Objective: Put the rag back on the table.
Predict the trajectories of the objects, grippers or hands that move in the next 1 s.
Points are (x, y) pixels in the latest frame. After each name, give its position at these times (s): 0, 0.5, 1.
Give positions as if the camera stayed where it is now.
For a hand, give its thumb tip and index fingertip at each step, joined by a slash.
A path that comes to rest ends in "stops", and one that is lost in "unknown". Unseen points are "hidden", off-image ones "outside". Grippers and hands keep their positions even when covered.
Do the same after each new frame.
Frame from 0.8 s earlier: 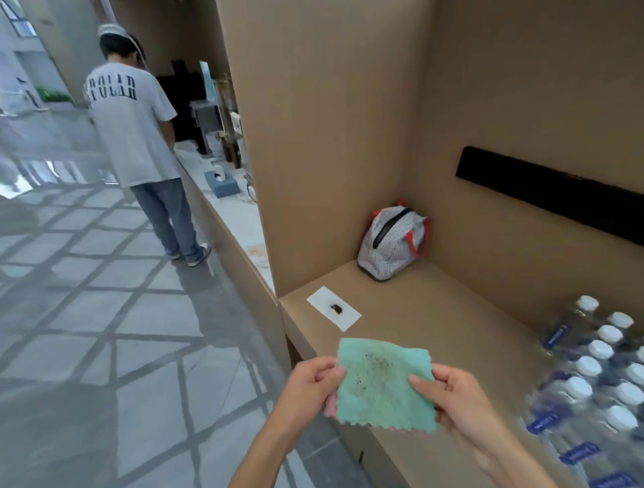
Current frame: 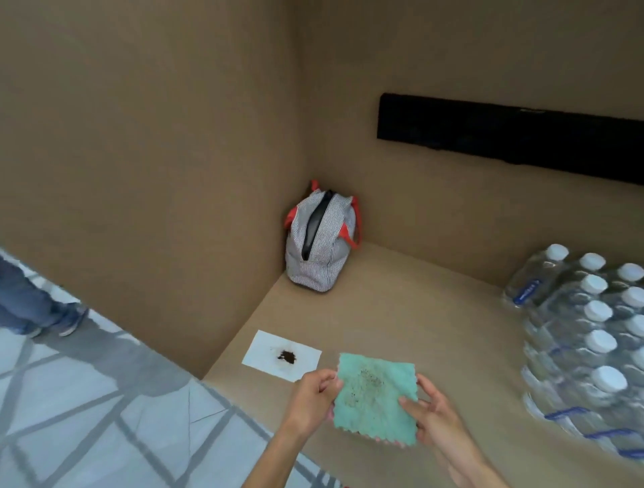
stained green rag: (375, 398) (363, 390) (360, 396)
left hand: (337, 381)/(329, 398) (337, 369)/(333, 383) (335, 374)/(330, 371)
right hand: (399, 406)/(396, 380) (383, 403)/(387, 385) (381, 409)/(389, 414)

